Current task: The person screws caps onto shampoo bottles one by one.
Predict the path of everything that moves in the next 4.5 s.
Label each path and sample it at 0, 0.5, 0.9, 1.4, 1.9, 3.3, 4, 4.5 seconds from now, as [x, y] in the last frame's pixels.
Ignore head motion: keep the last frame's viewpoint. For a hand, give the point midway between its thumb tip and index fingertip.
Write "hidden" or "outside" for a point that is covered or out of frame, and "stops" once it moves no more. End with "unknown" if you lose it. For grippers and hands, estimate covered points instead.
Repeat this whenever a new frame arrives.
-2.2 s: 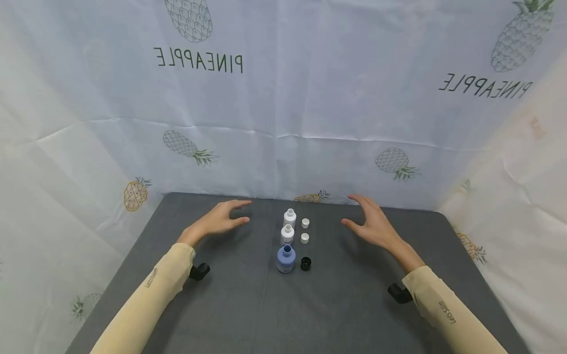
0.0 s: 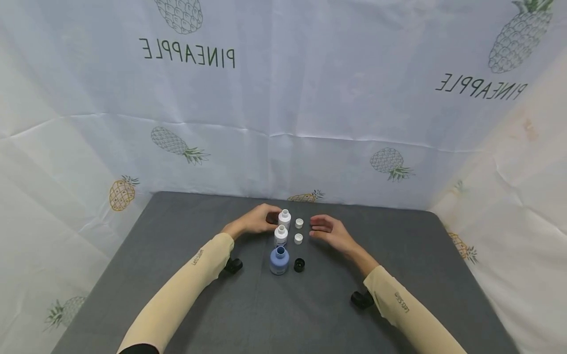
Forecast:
small white shampoo bottle: [284, 218] [281, 215] [273, 212] [269, 210] [268, 209] [277, 209] stops
small white screw cap: [299, 223] [299, 223] [299, 223] [298, 222] [298, 222] [292, 207] stops
left hand: [283, 224] [279, 221] [272, 216] [267, 214] [266, 214] [274, 214] stops
right hand: [311, 228] [308, 226] [303, 224] [299, 225] [297, 224] [290, 211] [289, 208] [289, 206]

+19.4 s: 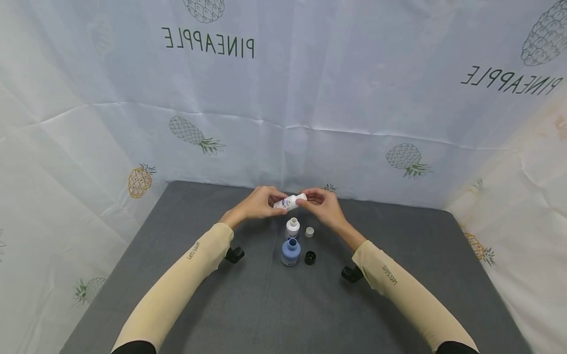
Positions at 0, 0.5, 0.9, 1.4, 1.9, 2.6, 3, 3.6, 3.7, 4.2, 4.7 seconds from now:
left hand: [287, 207] [287, 208] [287, 208] [287, 208] [288, 207] [292, 208] [292, 213] [293, 214] [292, 213] [282, 221] [288, 232]
right hand: [299, 199] [299, 199] [299, 199] [299, 200] [301, 199] [312, 200] [317, 203] [319, 205] [319, 205] [317, 208] [317, 216]

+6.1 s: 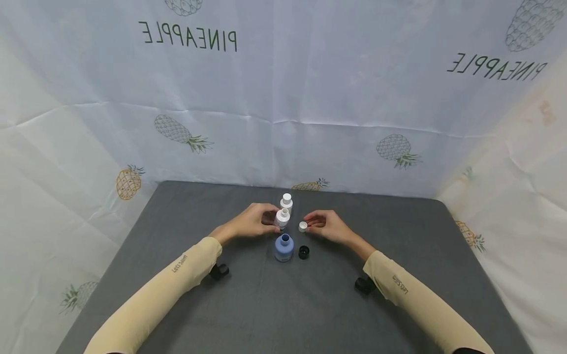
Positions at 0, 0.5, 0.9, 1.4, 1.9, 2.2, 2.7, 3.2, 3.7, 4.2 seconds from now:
small white screw cap: [303, 226] [303, 226] [304, 224] [308, 216] [302, 208] [298, 208] stops
left hand: [280, 226] [274, 222] [272, 217] [272, 218] [274, 219] stops
right hand: [305, 227] [301, 230] [302, 229] [306, 220] [301, 212] [298, 214] [296, 213] [295, 211] stops

